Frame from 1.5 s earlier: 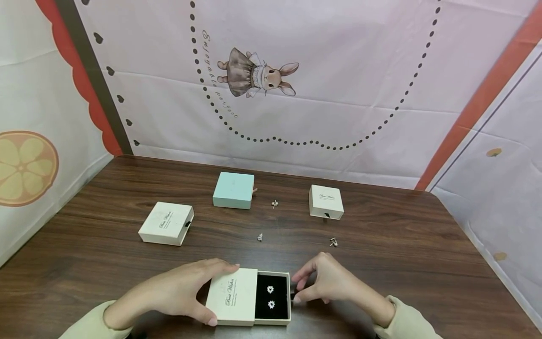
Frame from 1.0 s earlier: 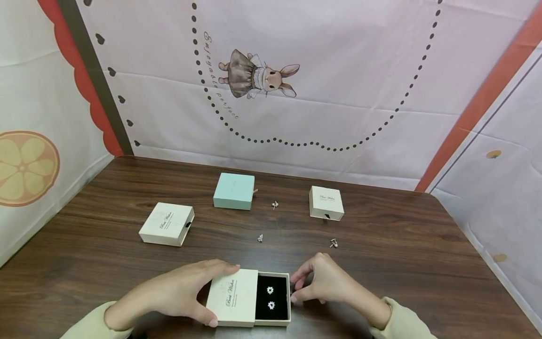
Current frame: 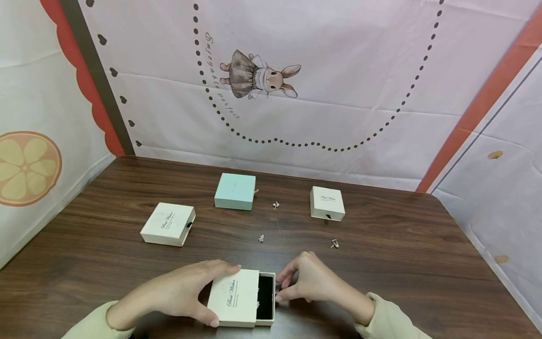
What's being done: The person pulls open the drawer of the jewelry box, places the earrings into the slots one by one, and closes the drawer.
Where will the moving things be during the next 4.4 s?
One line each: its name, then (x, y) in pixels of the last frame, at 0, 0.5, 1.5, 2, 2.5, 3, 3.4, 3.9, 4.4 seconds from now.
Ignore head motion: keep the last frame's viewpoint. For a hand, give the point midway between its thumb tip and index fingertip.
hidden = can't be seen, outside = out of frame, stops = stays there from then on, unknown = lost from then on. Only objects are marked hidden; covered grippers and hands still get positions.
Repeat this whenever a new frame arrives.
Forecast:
left hand: (228, 294) (227, 296) (227, 295) (227, 295) (216, 270) (201, 242) (188, 231) (177, 223) (171, 224)
right hand: (273, 295) (265, 295) (257, 294) (258, 282) (258, 261) (253, 244) (244, 235) (233, 227) (223, 224)

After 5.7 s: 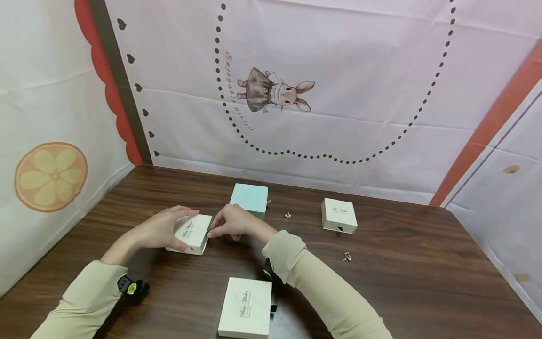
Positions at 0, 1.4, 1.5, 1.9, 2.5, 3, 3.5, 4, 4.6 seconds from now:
medium cream jewelry box with sliding drawer: (191, 233) (193, 233) (194, 234) (197, 234) (200, 234) stops
right hand: (206, 237) (215, 237) (216, 237) (222, 238) (229, 240) (235, 234) (265, 235) (271, 246) (270, 249)

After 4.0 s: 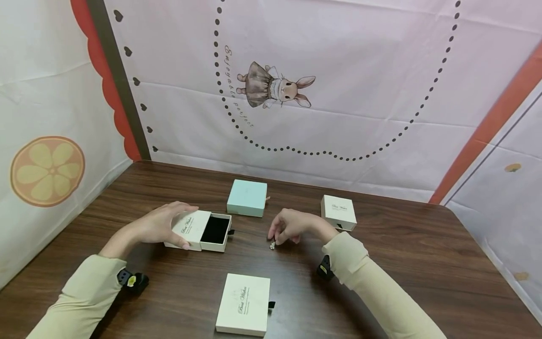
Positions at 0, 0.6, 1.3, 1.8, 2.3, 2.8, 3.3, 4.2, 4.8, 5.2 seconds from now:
small silver stud earring: (273, 243) (272, 244) (273, 230) (267, 225) (259, 222) (251, 220) (241, 218) (228, 215) (217, 224) (217, 225)
right hand: (270, 243) (269, 246) (269, 231) (264, 227) (256, 223) (247, 222) (236, 218) (221, 217) (212, 226) (212, 228)

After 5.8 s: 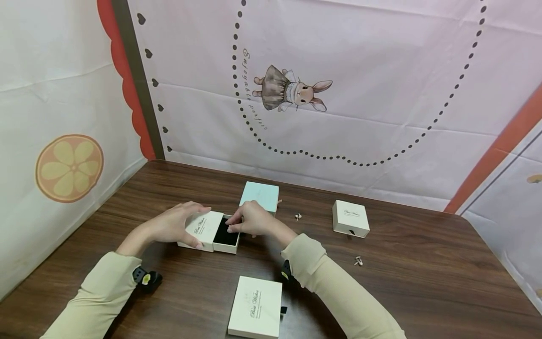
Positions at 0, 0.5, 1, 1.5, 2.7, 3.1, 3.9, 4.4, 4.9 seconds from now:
right hand: (223, 229) (223, 229) (224, 230) (226, 227) (254, 221) (264, 229) (275, 247) (278, 253) (278, 247)

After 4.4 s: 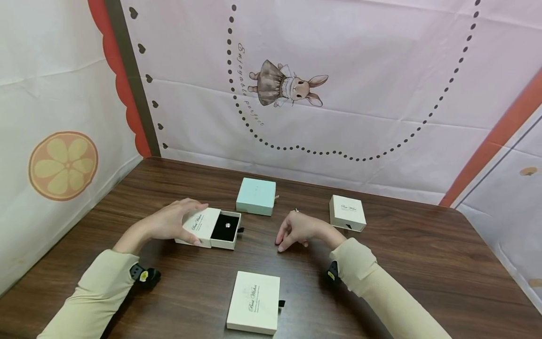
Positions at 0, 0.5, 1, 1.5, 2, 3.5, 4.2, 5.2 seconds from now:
small silver stud earring: (279, 248) (279, 242) (274, 235) (268, 234) (259, 230) (231, 226) (227, 230) (223, 235)
right hand: (276, 249) (276, 243) (269, 238) (264, 237) (255, 232) (226, 228) (221, 231) (219, 236)

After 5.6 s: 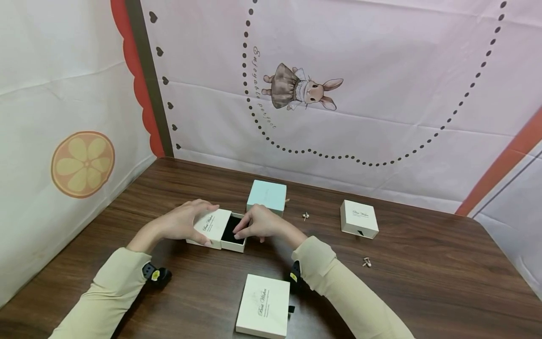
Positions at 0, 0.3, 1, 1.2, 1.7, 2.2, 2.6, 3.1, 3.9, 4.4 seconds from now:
right hand: (231, 237) (230, 238) (246, 223) (250, 225) (250, 229) (246, 231) (244, 231) (241, 230) (235, 230) (234, 230)

